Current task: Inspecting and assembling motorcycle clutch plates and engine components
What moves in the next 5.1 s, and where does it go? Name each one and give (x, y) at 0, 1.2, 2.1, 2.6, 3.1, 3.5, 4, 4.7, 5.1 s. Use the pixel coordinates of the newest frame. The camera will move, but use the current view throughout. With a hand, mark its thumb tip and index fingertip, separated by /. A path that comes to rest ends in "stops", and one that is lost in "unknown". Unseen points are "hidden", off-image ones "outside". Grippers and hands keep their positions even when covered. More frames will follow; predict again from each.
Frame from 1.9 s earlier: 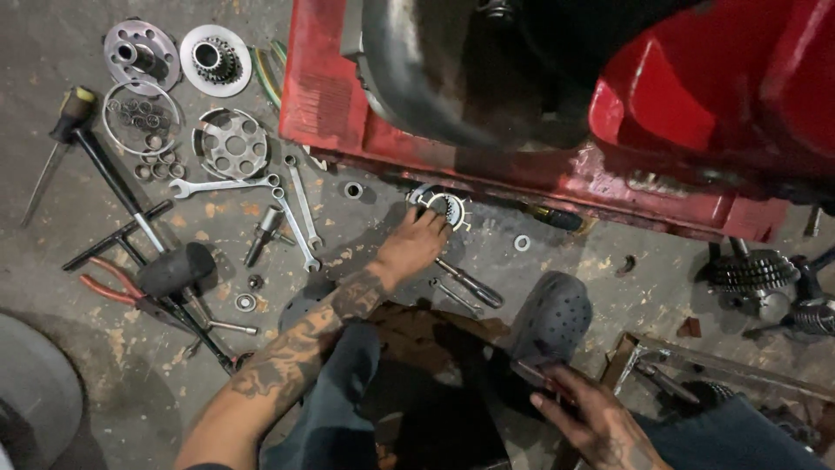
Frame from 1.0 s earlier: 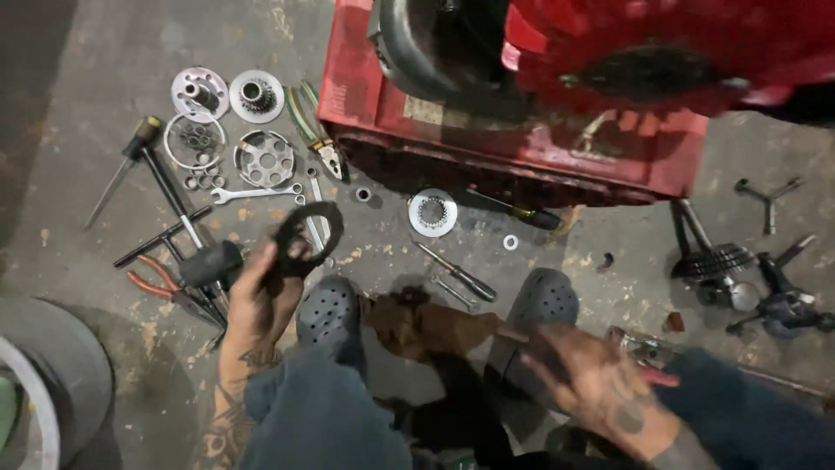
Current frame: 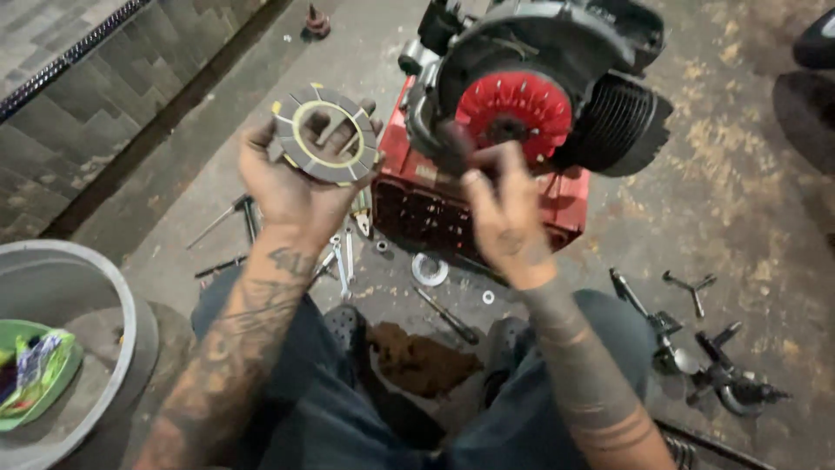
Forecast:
ring-shaped clutch friction plate: (325, 134) (356, 165) (362, 182) (369, 184) (366, 190) (369, 189) (377, 194) (383, 197) (381, 202)
brush with pinkish-red handle: (472, 151) (426, 216) (454, 219) (430, 244) (446, 221) (440, 217) (445, 220) (476, 199) (476, 206)
left hand: (264, 120)/(313, 111) (304, 149)/(346, 126) (315, 157)/(352, 150) (311, 169)/(349, 161) (317, 163)/(360, 155) (317, 161)/(362, 155) (326, 163)/(373, 164) (331, 167)/(376, 169) (328, 168)/(377, 170)
right hand: (473, 179)/(473, 167) (404, 215)/(401, 204) (420, 217)/(422, 214) (404, 240)/(401, 234) (415, 222)/(416, 216) (410, 224)/(410, 216) (421, 225)/(421, 218) (440, 220)/(435, 210) (437, 219)/(438, 211)

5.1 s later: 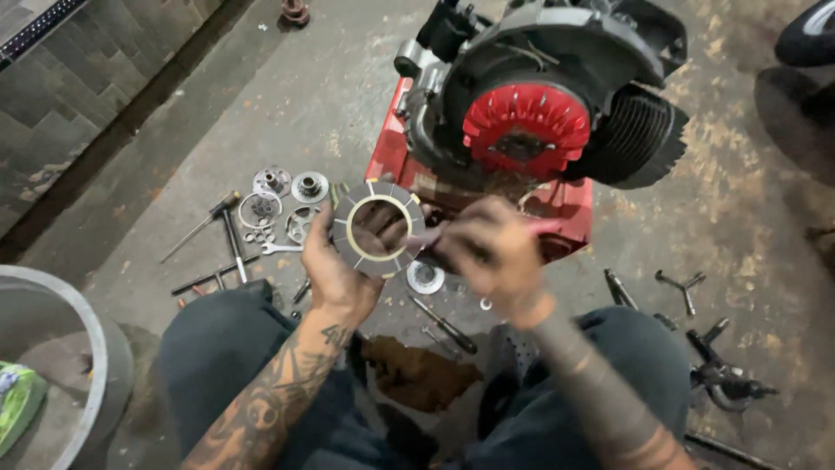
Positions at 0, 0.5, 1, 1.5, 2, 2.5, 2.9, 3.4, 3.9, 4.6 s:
ring-shaped clutch friction plate: (378, 227) (378, 223) (385, 225) (393, 236) (406, 249) (421, 258) (417, 258) (418, 254) (405, 249) (371, 222)
brush with pinkish-red handle: (483, 232) (487, 221) (484, 232) (482, 221) (495, 215) (490, 214) (466, 237) (460, 237) (443, 249) (436, 256)
left hand: (318, 191)/(373, 191) (319, 197)/(375, 188) (326, 188)/(387, 192) (339, 189)/(400, 190) (358, 198)/(417, 208) (382, 215)/(432, 220) (385, 217)/(428, 236) (388, 214)/(423, 237) (373, 192)/(413, 232) (322, 196)/(370, 176)
right hand: (439, 245)/(440, 236) (442, 242)/(443, 237) (440, 244)/(443, 235) (448, 230)/(451, 223) (455, 225)/(459, 216) (449, 225)/(455, 219) (430, 243)/(435, 237) (424, 245)/(429, 235) (413, 257)/(416, 245) (402, 265)/(403, 255)

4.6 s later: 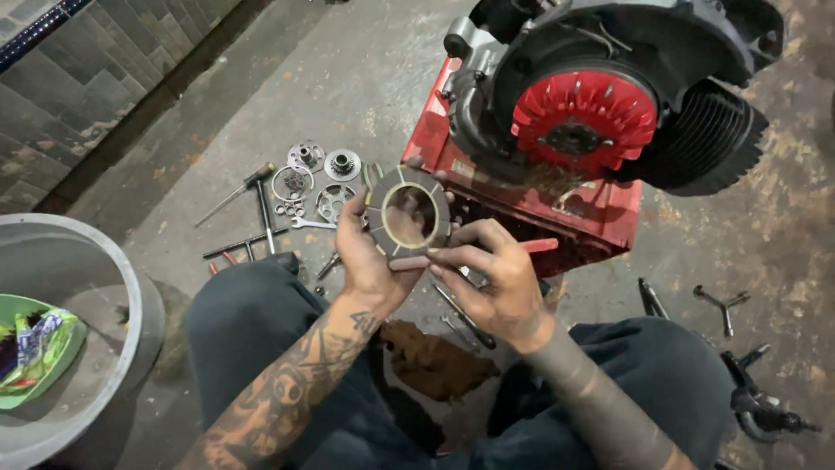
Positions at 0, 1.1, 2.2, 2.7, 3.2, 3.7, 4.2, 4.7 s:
ring-shaped clutch friction plate: (408, 214) (395, 210) (420, 231) (435, 244) (451, 257) (451, 259) (458, 265) (450, 251)
brush with pinkish-red handle: (475, 255) (494, 247) (509, 245) (533, 228) (535, 229) (521, 232) (526, 226) (513, 239)
left hand: (362, 183)/(411, 167) (336, 182)/(392, 165) (361, 190)/(418, 202) (386, 191)/(445, 194) (414, 210)/(463, 211) (412, 207)/(461, 217) (435, 221)/(477, 232) (437, 183)/(470, 213)
right hand: (438, 260)/(441, 250) (451, 252)/(455, 245) (468, 253)/(472, 246) (487, 230)/(491, 223) (493, 226)/(498, 218) (474, 237)/(479, 230) (479, 238)/(483, 231) (463, 261)/(463, 249)

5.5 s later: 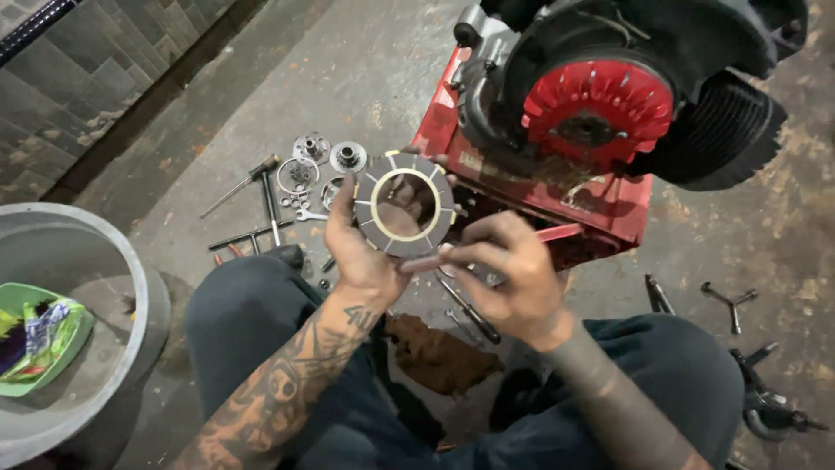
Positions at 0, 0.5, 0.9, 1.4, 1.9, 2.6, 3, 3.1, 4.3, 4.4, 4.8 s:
ring-shaped clutch friction plate: (404, 204) (422, 206) (463, 245) (453, 230) (455, 241) (457, 248) (453, 240) (452, 237) (387, 199) stops
brush with pinkish-red handle: (492, 248) (499, 251) (530, 224) (528, 201) (550, 219) (515, 229) (505, 232) (505, 232) (504, 229) (487, 247) (487, 243)
left hand: (345, 167)/(404, 164) (361, 177)/(411, 167) (414, 190)/(493, 203) (415, 191)/(466, 193) (412, 194)/(470, 203) (429, 200)/(480, 210) (416, 192)/(470, 199) (412, 191)/(469, 196) (322, 177)/(380, 161) (316, 173)/(375, 161) (328, 180)/(387, 150)
right hand: (456, 256)/(458, 246) (459, 240)/(457, 215) (498, 222)/(498, 213) (504, 197)/(510, 192) (473, 221)/(488, 216) (465, 231)/(478, 226) (453, 243)/(464, 233) (450, 246)/(461, 236) (453, 240)/(464, 239) (443, 250)/(454, 245) (447, 248)/(458, 242)

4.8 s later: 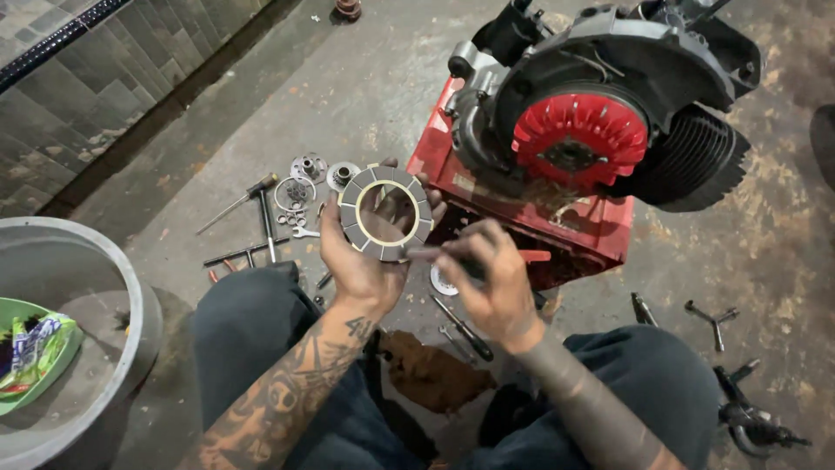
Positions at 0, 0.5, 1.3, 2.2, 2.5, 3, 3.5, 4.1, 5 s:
ring-shaped clutch friction plate: (386, 213) (386, 213) (392, 213) (394, 217) (397, 218) (397, 217) (401, 216) (420, 228) (452, 259)
brush with pinkish-red handle: (478, 255) (479, 256) (501, 238) (501, 240) (502, 238) (491, 248) (490, 251) (503, 239) (538, 221)
left hand: (326, 192)/(384, 165) (328, 194)/(388, 171) (334, 191)/(393, 174) (339, 193)/(396, 177) (339, 188)/(396, 182) (335, 187)/(391, 181) (339, 186)/(393, 184) (366, 197)/(416, 201) (417, 213)/(464, 226)
right hand: (440, 259)/(450, 253) (437, 258)/(448, 253) (451, 244)/(460, 240) (454, 241)/(468, 240) (449, 246)/(460, 243) (445, 255)/(457, 249) (450, 252)/(463, 247) (466, 244)/(479, 236) (488, 225)/(500, 218)

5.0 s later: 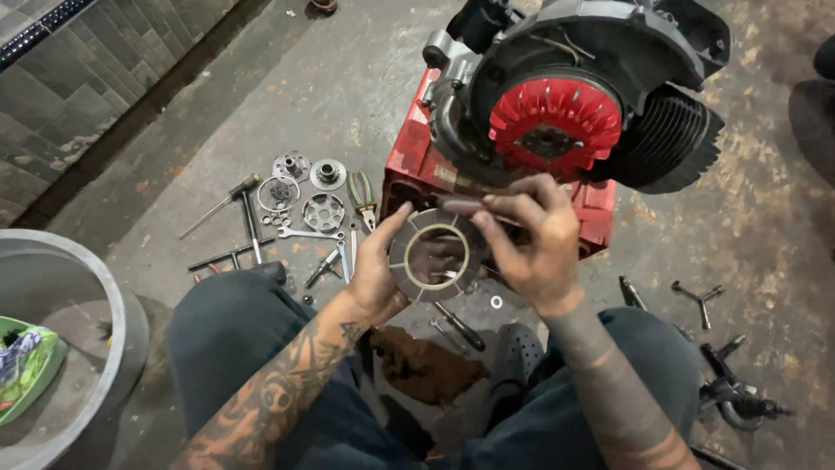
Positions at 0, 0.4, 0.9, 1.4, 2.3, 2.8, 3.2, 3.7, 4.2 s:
ring-shaped clutch friction plate: (436, 255) (443, 267) (439, 266) (432, 263) (423, 245) (417, 236) (407, 226) (389, 214) (396, 216)
brush with pinkish-red handle: (518, 213) (514, 210) (499, 221) (472, 239) (464, 257) (464, 257) (471, 260) (480, 252) (503, 234)
left hand: (398, 210)/(447, 221) (411, 219)/(457, 230) (407, 220)/(458, 223) (402, 214)/(453, 223) (387, 194)/(435, 222) (380, 185)/(447, 195) (355, 166)/(419, 183) (327, 181)/(397, 159) (329, 186)/(394, 172)
right hand: (468, 219)/(481, 212) (474, 218)/(486, 208) (458, 231)/(469, 220) (432, 256)/(441, 240) (422, 270)/(433, 257) (414, 278)/(421, 264) (424, 280)/(429, 264) (430, 260)/(439, 250) (454, 245)/(465, 232)

